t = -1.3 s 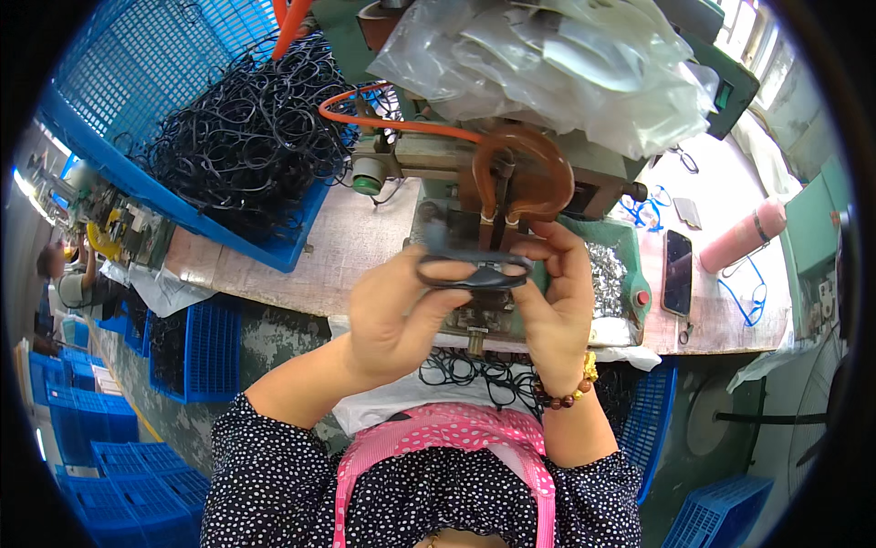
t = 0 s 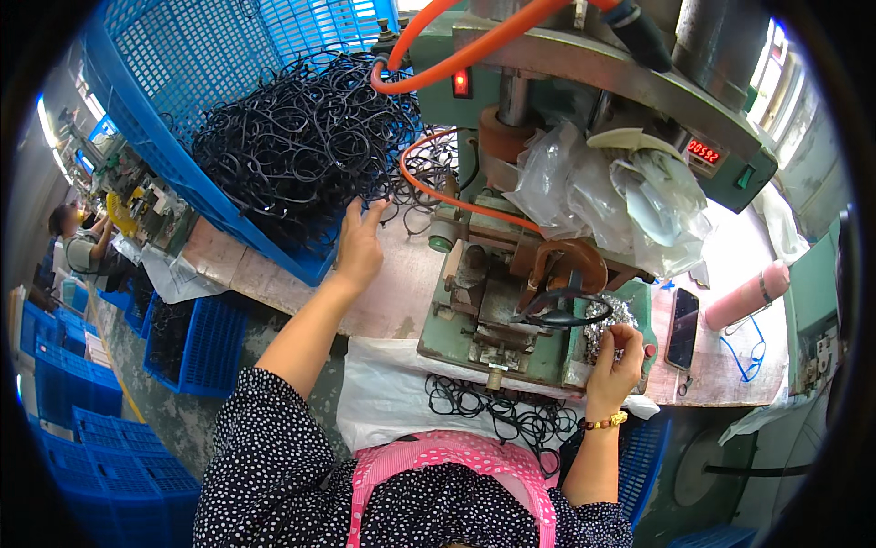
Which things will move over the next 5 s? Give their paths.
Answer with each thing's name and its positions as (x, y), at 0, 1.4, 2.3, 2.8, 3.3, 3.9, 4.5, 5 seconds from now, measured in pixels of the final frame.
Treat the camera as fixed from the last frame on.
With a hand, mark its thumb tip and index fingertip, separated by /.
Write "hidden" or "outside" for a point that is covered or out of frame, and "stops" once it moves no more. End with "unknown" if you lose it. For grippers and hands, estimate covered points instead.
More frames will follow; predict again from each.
black eyeglass frame: hidden (422, 232) (449, 223) (544, 305) (552, 317) (558, 310) stops
black eyeglass frame: hidden hidden hidden hidden hidden hidden (400, 254) (393, 285)
left hand: (367, 227)/(380, 202) (405, 231)/(404, 228) (414, 228)/(423, 222) (505, 318)/(512, 302) (514, 327)/(515, 311) (435, 240)/(441, 215) (401, 278)/(408, 262) (382, 268)/(387, 283)
right hand: (608, 333)/(612, 331) (613, 340)/(613, 335) (516, 312)/(549, 274) (560, 316)/(585, 279) (617, 342)/(625, 329) (609, 331)/(612, 329) (603, 339)/(603, 332) (608, 338)/(611, 333)

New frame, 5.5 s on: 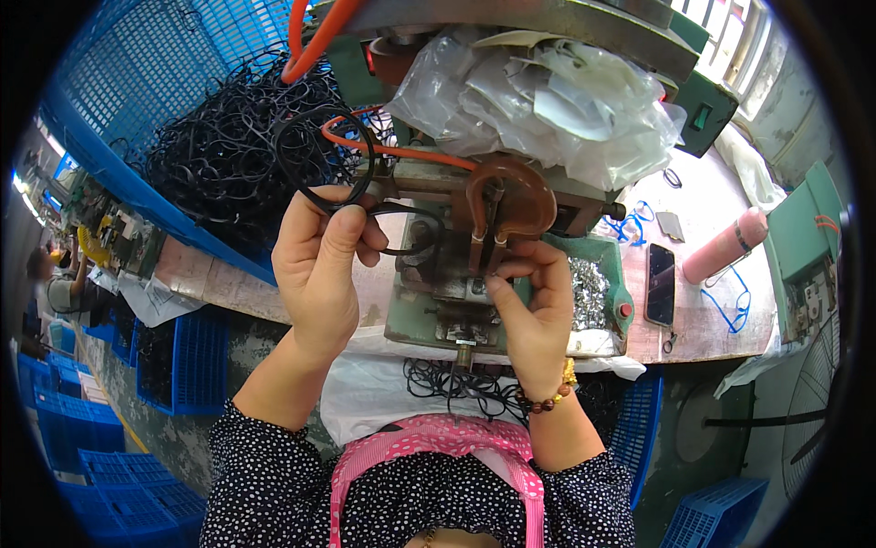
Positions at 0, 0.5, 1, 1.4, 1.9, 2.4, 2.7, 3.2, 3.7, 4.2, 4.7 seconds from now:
black eyeglass frame: (353, 203) (357, 207) (493, 265) (486, 274) (496, 283) (507, 279) (507, 279) (507, 279) (507, 279) hidden hidden
black eyeglass frame: hidden hidden hidden hidden hidden hidden hidden hidden hidden (358, 236) (319, 232)
left hand: (347, 210)/(356, 190) (347, 213)/(356, 196) (459, 287)/(464, 269) (460, 296)/(470, 282) (476, 307)/(471, 288) (392, 248)/(387, 224) (406, 220)/(403, 186) (392, 247)/(387, 222) (350, 273)/(354, 258) (349, 238)/(362, 230) (312, 244)/(320, 227)
right hand: (493, 280)/(516, 245) (477, 280)/(504, 240) (530, 279)/(543, 250) (597, 292)/(612, 272) (570, 302)/(576, 287) (576, 291)/(580, 292) (582, 293)/(584, 295) (593, 293)/(595, 291) (588, 296)/(588, 289) (586, 297)/(585, 292) (517, 291)/(525, 272)

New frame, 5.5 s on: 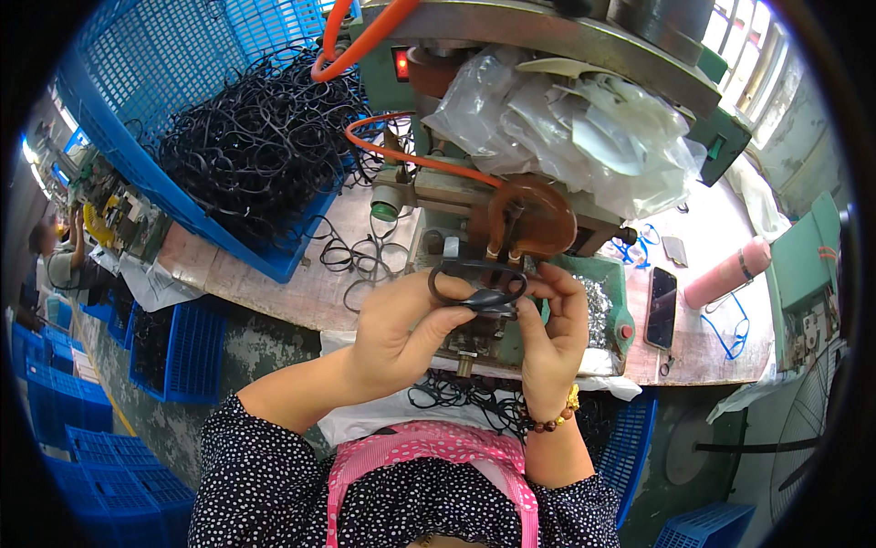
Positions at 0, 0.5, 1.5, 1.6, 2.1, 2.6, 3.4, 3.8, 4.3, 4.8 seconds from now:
black eyeglass frame: (478, 289) (494, 300) (488, 300) (489, 301) (496, 299) (503, 300) (517, 293) (529, 288) hidden hidden
left hand: (459, 310)/(467, 299) (487, 322)/(482, 301) (481, 322)/(478, 301) (481, 322)/(478, 301) (483, 320)/(476, 302) (480, 317)/(482, 295) (342, 273)/(335, 283) stops
right hand: (520, 301)/(541, 267) (523, 311)/(537, 283) (617, 307)/(624, 291) (620, 305)/(625, 291) (603, 309)/(605, 298) (584, 316)/(583, 303) (579, 317)/(580, 303) (527, 327)/(539, 306) (526, 401)/(522, 392) (572, 317)/(576, 315)

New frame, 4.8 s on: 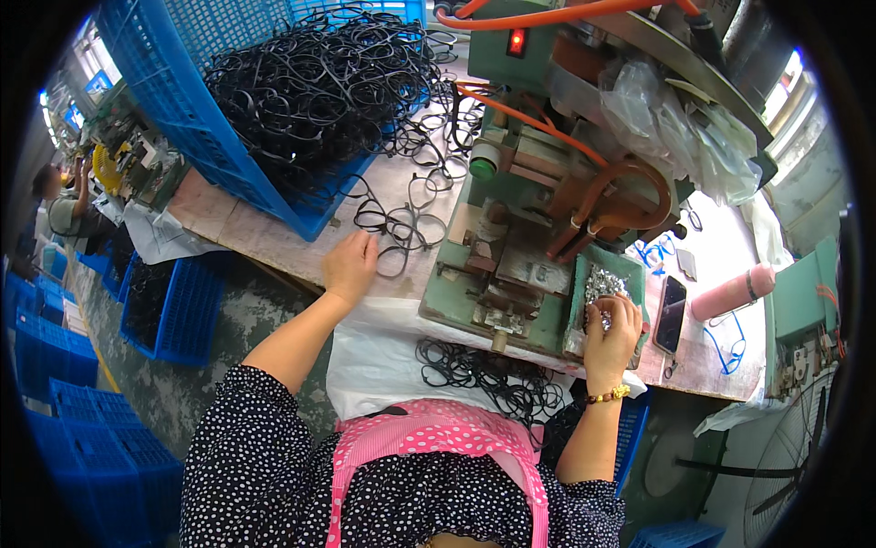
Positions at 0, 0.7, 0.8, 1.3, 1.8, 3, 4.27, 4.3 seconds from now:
black eyeglass frame: (372, 210) (376, 211) (374, 188) (407, 205) (452, 187) (531, 276) (573, 282) (573, 282)
left hand: (374, 239)/(366, 246) (366, 198)/(372, 191) (368, 188)/(367, 185) (392, 199)/(403, 192) (450, 183)/(461, 171) (531, 289)/(536, 268) (386, 252)/(398, 235) (385, 250)/(396, 234)
right hand: (596, 309)/(599, 307) (607, 304)/(607, 297) (606, 304)/(605, 297) (580, 295)/(585, 286) (535, 272)/(568, 241) (630, 324)/(638, 313) (612, 312)/(615, 307) (612, 312)/(615, 307)

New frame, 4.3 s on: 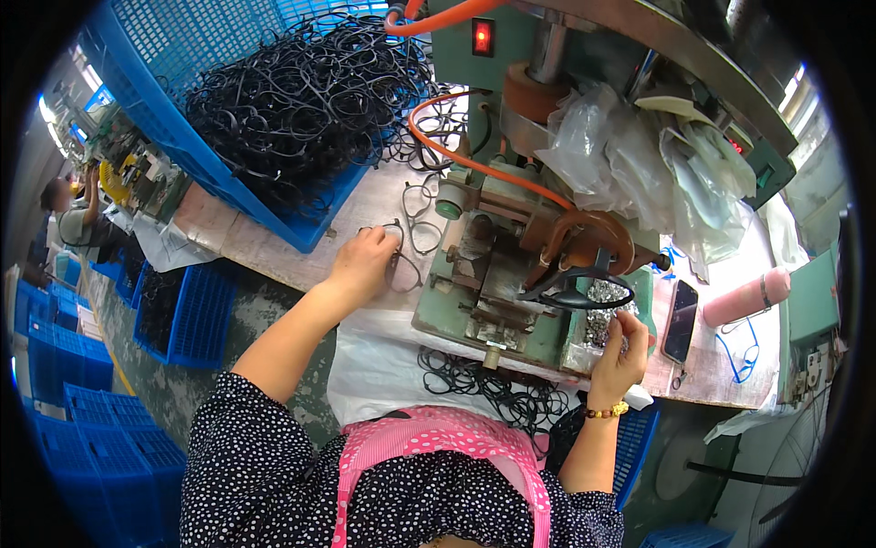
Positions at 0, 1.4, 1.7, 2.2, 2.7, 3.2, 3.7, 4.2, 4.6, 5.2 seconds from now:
black eyeglass frame: (400, 253) (390, 253) (401, 216) (438, 178) (442, 176) (492, 264) (563, 290) stops
black eyeglass frame: (419, 218) (419, 218) (419, 218) (419, 218) (419, 218) (419, 218) (419, 218) (419, 218) (419, 218) (387, 257)
left hand: (382, 259)/(393, 243) (386, 259)/(383, 247) (396, 225)/(394, 203) (431, 190)/(428, 164) (435, 181)/(435, 166) (475, 276)/(487, 251) (530, 310)/(534, 287) (533, 310)/(534, 288) (456, 278)/(468, 258) (391, 261)/(382, 253)
right hand: (617, 322)/(619, 317) (616, 322)/(616, 316) (589, 307)/(598, 298) (530, 292)/(575, 253) (530, 286)/(566, 247) (533, 287)/(568, 245) (631, 311)/(645, 291) (592, 314)/(599, 309) (604, 313)/(609, 314) (612, 315)/(613, 309)

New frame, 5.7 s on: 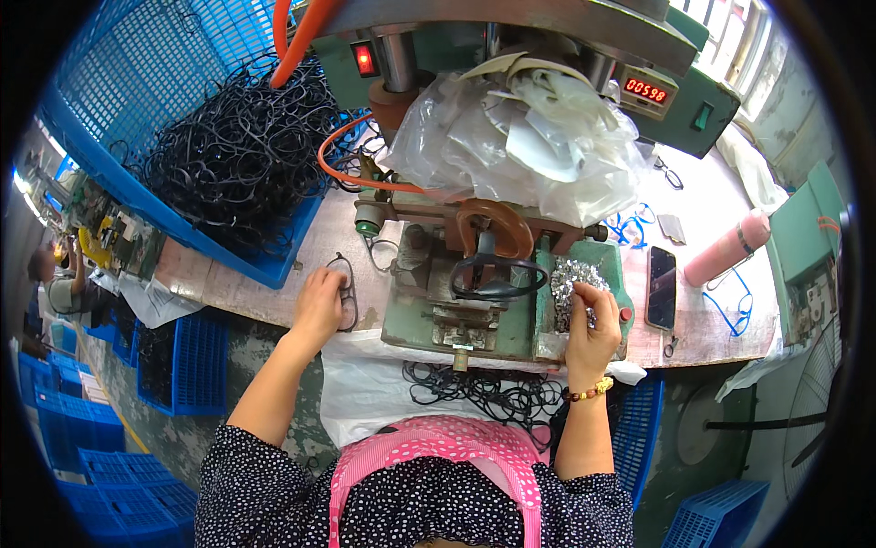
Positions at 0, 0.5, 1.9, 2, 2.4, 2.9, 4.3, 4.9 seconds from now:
black eyeglass frame: (345, 290) (347, 294) (357, 297) (357, 297) (357, 297) (357, 297) (345, 262) (386, 276)
left hand: (340, 288)/(342, 284) (340, 294)/(337, 289) (350, 299)/(345, 293) (350, 299)/(345, 293) (350, 299)/(345, 293) (350, 299)/(345, 294) (349, 285)/(340, 269) (361, 299)/(382, 286)

